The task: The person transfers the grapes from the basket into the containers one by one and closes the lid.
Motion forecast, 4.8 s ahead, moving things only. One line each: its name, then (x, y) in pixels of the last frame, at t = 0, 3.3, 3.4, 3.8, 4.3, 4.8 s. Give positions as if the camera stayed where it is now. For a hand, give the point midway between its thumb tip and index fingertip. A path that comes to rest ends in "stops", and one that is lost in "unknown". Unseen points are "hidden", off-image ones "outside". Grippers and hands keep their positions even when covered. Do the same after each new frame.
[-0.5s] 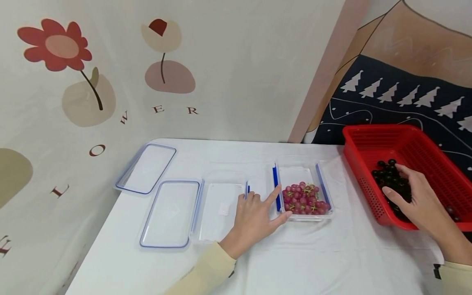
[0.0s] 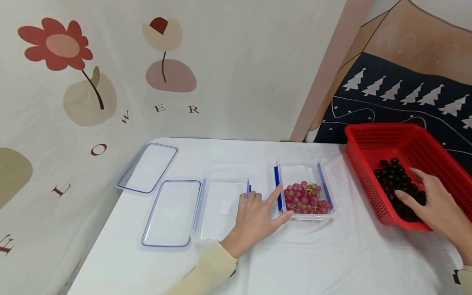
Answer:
dark red grape bunch: hidden (438, 192) (438, 192) (443, 187) (446, 176) (418, 175)
right hand: (401, 180) (435, 193) (435, 193) (445, 184) (454, 173) (428, 173)

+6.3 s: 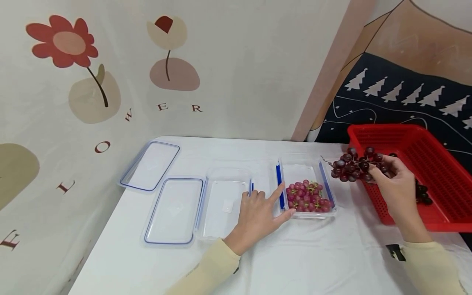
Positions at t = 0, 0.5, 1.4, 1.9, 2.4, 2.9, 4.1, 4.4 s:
dark red grape bunch: (361, 166) (333, 164) (305, 166) (299, 169) (298, 170) (298, 169) (297, 170) (301, 171)
left hand: (283, 198) (283, 198) (283, 198) (283, 198) (283, 198) (283, 197) (278, 195) (265, 198)
right hand: (367, 162) (339, 161) (309, 162) (301, 164) (300, 164) (292, 170) (289, 182) (294, 184)

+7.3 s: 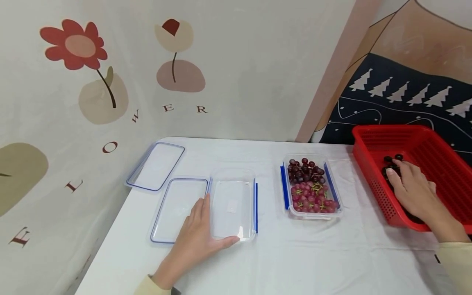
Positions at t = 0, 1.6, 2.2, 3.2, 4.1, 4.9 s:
black grape bunch: (403, 191) (404, 187) (407, 178) (391, 170) (328, 178) (274, 189)
right hand: (387, 164) (399, 181) (417, 167) (398, 157) (338, 162) (284, 170)

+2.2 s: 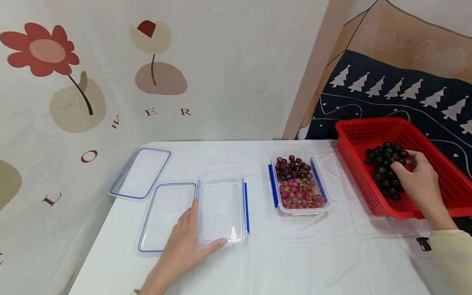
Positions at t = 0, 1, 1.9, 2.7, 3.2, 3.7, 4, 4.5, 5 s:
black grape bunch: (387, 169) (373, 162) (315, 172) (263, 187) (241, 197) (216, 205) (209, 205) (201, 206) (201, 210)
right hand: (396, 158) (378, 149) (323, 157) (272, 169) (248, 178) (224, 185) (220, 186) (212, 190) (207, 191)

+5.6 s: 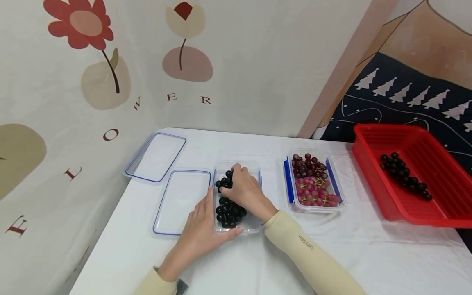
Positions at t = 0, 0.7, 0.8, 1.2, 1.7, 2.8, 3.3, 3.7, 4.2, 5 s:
black grape bunch: (229, 199) (223, 196) (222, 197) (224, 196) (222, 195) (221, 194) (221, 195) (220, 197) (221, 197) (226, 197)
right hand: (220, 180) (214, 175) (217, 176) (218, 189) (216, 196) (211, 181) (208, 179) (208, 177) (211, 177) (217, 183)

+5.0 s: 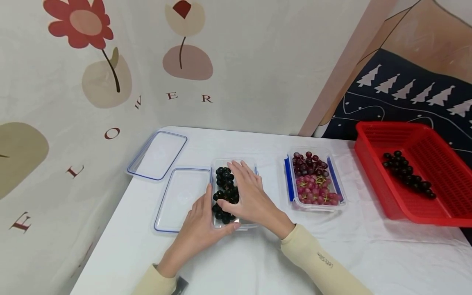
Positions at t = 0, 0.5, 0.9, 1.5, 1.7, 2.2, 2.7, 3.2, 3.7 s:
right hand: (216, 181) (224, 180) (238, 172) (260, 167) (271, 162) (305, 154) (346, 146) (376, 147) (386, 149)

